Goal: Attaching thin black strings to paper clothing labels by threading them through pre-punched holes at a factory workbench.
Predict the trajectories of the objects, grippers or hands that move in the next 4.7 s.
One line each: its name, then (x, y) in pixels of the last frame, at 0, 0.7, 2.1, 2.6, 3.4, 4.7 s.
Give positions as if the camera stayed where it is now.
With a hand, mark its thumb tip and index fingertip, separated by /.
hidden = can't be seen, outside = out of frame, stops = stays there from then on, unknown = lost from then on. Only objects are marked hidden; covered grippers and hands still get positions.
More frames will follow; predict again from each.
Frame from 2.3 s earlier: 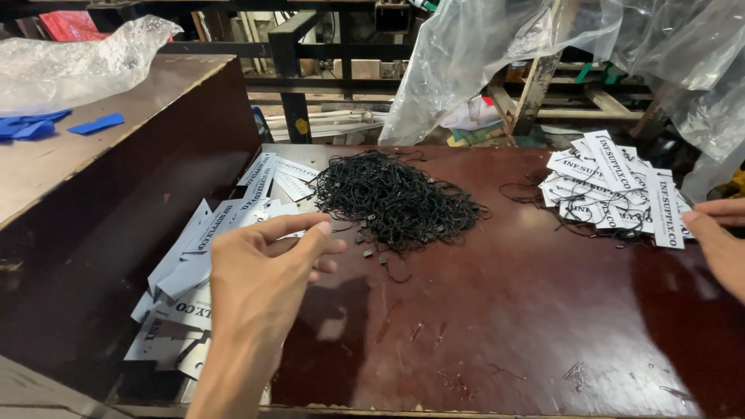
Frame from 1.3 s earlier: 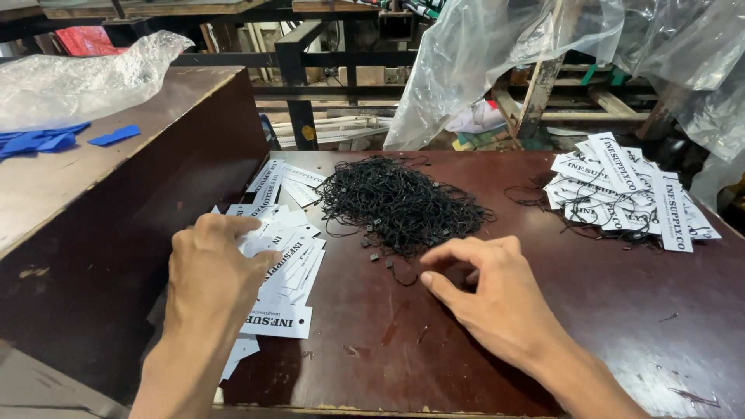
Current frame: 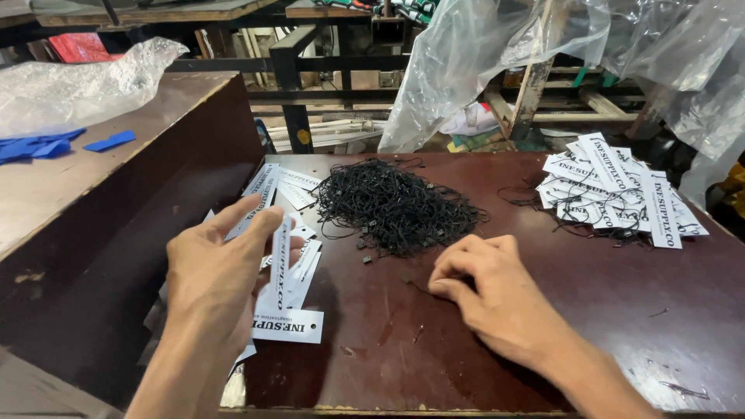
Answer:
white printed paper label: (279, 262) (314, 289) (334, 313) (332, 316) (369, 318) (423, 325)
thin black string: (417, 285) (417, 285) (417, 285) (451, 242) (501, 273) (444, 320)
tangled bunch of black strings: (396, 206) (386, 209) (379, 215) stops
left hand: (282, 213)/(264, 195) (335, 241)/(332, 232) (355, 256)/(356, 258) (353, 260)/(354, 261) (383, 261)/(380, 262) (426, 273)/(426, 282)
right hand: (431, 282)/(432, 297) (437, 246)/(426, 231) (472, 232)/(468, 237) (475, 217)/(470, 219) (505, 260)/(507, 259) (441, 286)/(441, 263)

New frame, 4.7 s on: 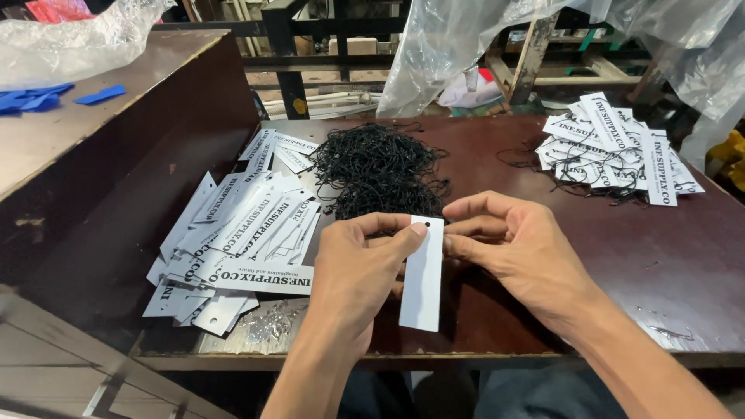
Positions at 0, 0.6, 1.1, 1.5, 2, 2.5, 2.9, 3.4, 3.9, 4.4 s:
white printed paper label: (423, 274) (417, 272) (425, 272) (426, 267) (410, 246) (415, 246) (415, 245) (422, 255) (419, 262) (396, 257)
left hand: (425, 223)/(425, 232) (426, 227)/(423, 223) (432, 227)/(429, 221) (439, 223)/(435, 227) (420, 225)/(437, 225) (430, 224)/(433, 223) (430, 226)/(429, 222) (436, 233)/(437, 239) (426, 235)/(426, 237) (409, 233)/(416, 197)
right hand: (440, 238)/(439, 218) (436, 229)/(438, 205) (449, 232)/(444, 205) (445, 232)/(441, 215) (442, 228)/(438, 208) (445, 223)/(441, 195) (449, 222)/(442, 199) (437, 229)/(441, 214) (448, 222)/(446, 221) (476, 235)/(474, 226)

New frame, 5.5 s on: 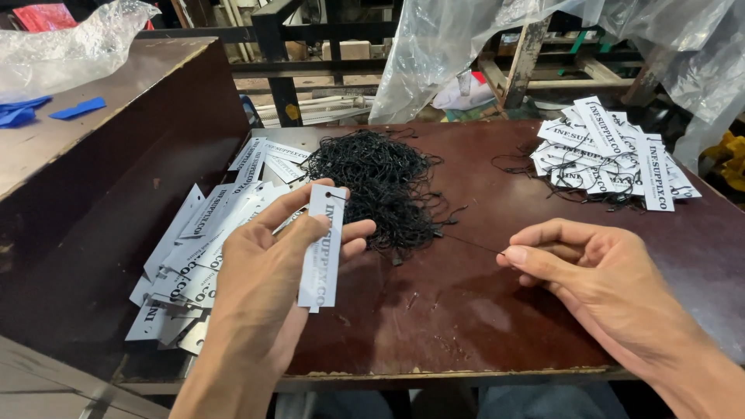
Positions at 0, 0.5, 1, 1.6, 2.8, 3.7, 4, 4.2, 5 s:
white printed paper label: (322, 247) (310, 241) (347, 234) (421, 200) (608, 175) stops
tangled bunch of black strings: (375, 186) (375, 186) (375, 186) (375, 186) (375, 186) (357, 186) (360, 178) (361, 178) (376, 176)
left hand: (331, 222)/(333, 185) (319, 214)/(316, 176) (355, 201)/(353, 173) (411, 181)/(409, 169) (260, 222)/(253, 216) (214, 220)/(221, 205) (209, 234)/(218, 217) (213, 236)/(223, 222) (236, 209)/(238, 226)
right hand: (513, 255)/(510, 246) (499, 275)/(498, 274) (469, 289)/(461, 286) (435, 247)/(430, 253) (573, 213)/(581, 211) (378, 247)/(368, 219) (419, 198)/(403, 188) (411, 207)/(401, 196) (381, 264)/(392, 260)

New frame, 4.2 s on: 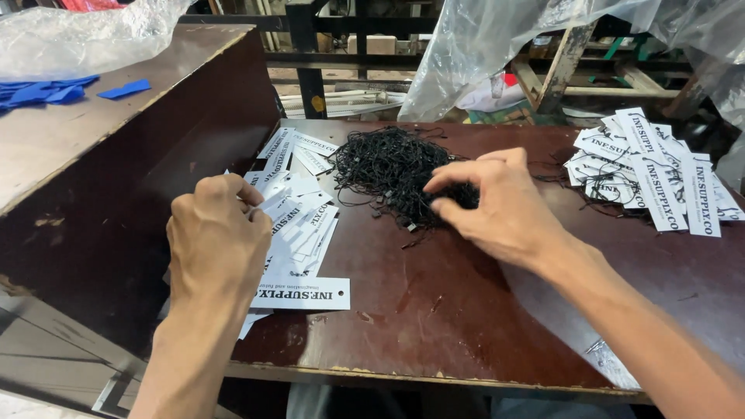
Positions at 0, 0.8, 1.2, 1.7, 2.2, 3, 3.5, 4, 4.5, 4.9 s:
white printed paper label: hidden (272, 207) (305, 219) (370, 239) (415, 247) (426, 249) (437, 280) (442, 288) (443, 281) (440, 280)
thin black string: hidden hidden (437, 253) (431, 265) (449, 238) (459, 230) (450, 236) (445, 239) (457, 233) (475, 237)
tangled bunch of black strings: (396, 175) (417, 174) stops
left hand: (244, 222)/(254, 209) (270, 197)/(271, 214) (326, 221)/(318, 228) (407, 241)/(397, 217) (456, 246)/(443, 231) (467, 254)/(454, 235) (461, 246)/(461, 244) (451, 236)/(446, 241) (440, 237)/(440, 236) (438, 234)/(440, 235)
right hand: (440, 207)/(431, 195) (409, 262)/(420, 260) (449, 297)/(453, 300) (436, 256)/(453, 254) (453, 237)/(474, 237) (461, 232)/(481, 231) (450, 234)/(449, 230) (441, 239)/(439, 243) (473, 238)/(462, 231) (517, 243)/(506, 246)

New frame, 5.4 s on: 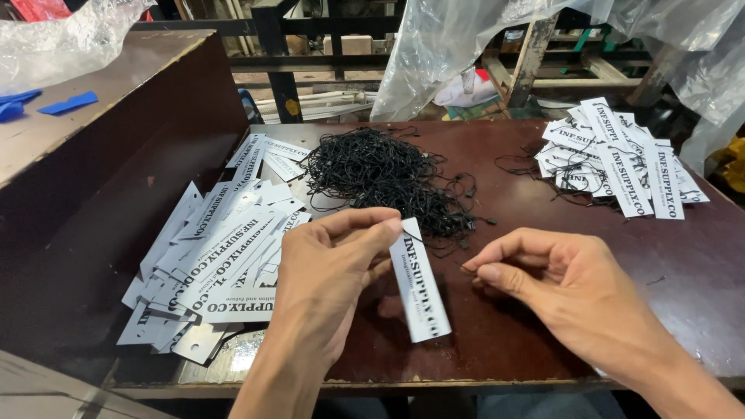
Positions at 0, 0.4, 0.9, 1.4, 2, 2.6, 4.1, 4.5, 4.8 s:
white printed paper label: (418, 280) (394, 274) (367, 276) (356, 268) (340, 272) (338, 269) (357, 262) (377, 252) (415, 246)
thin black string: (414, 237) (397, 234) (378, 236) (364, 227) (349, 230) (345, 227) (356, 218) (371, 209) (409, 210)
left hand: (403, 222)/(403, 219) (398, 219)/(388, 207) (379, 219)/(367, 209) (362, 207)/(349, 195) (344, 213)/(334, 201) (343, 209)/(332, 199) (353, 208)/(337, 191) (372, 200)/(360, 194) (404, 199)/(395, 194)
right hand: (479, 271)/(468, 273) (457, 249)/(451, 247) (428, 222)/(438, 189) (417, 238)/(396, 213) (421, 241)/(405, 186) (454, 206)/(436, 190) (482, 283)/(484, 305) (552, 269)/(548, 284) (522, 264)/(503, 249)

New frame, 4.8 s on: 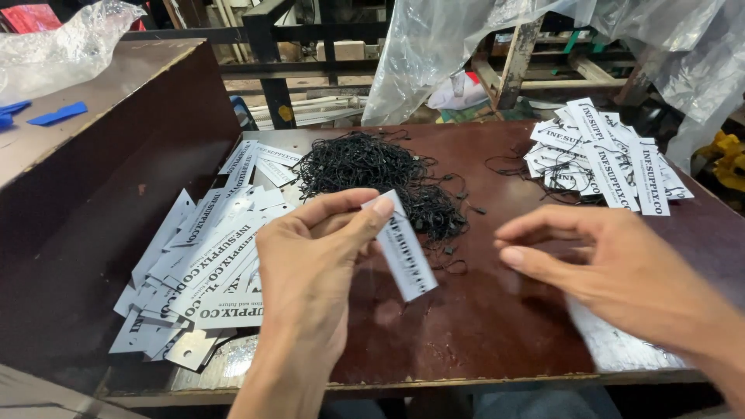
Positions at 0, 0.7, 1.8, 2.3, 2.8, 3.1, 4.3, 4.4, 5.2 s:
white printed paper label: (400, 247) (513, 173) (620, 161) stops
white printed paper label: hidden hidden hidden (238, 258) (241, 249) (244, 231) (411, 286) (409, 285) (420, 291)
thin black string: (397, 212) (488, 146) hidden hidden hidden hidden hidden hidden hidden
thin black string: (449, 267) (449, 267) (449, 267) (449, 267) (416, 262) (421, 266) (441, 237) (439, 237) (429, 232)
left hand: (392, 201)/(383, 196) (403, 217)/(394, 209) (253, 228)/(233, 213) (241, 246)/(220, 219) (238, 240)/(231, 216) (241, 222)/(242, 222) (415, 238)/(413, 218) (416, 230)/(411, 214) (425, 236)/(423, 225)
right hand: (509, 263)/(491, 249) (553, 210)/(537, 208) (530, 229)/(528, 222) (483, 241)/(481, 238) (412, 263)/(409, 266) (420, 266)/(425, 273) (441, 230)/(437, 255) (442, 232)/(433, 253) (443, 236)/(419, 243)

